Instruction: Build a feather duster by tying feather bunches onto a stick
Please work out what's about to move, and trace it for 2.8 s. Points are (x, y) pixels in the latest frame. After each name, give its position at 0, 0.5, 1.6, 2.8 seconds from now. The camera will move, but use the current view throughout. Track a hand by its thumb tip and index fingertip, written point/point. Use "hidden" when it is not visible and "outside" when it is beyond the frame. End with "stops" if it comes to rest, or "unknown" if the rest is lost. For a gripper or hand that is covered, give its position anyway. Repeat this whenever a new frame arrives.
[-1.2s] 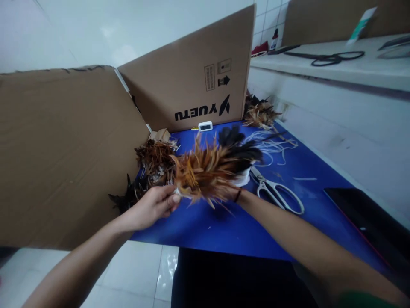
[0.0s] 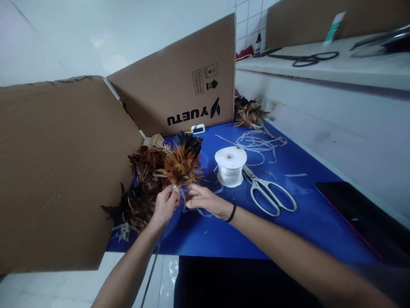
feather duster on a stick: (181, 168) (184, 169) (189, 166) (191, 161)
white string: (184, 198) (185, 188) (187, 184) (191, 182)
left hand: (180, 189)/(179, 196) (182, 189)/(184, 195) (188, 186)/(192, 187) (190, 177)/(193, 185)
right hand: (188, 207)/(179, 193) (188, 189)/(188, 192) (188, 183)/(191, 190) (191, 176)/(194, 186)

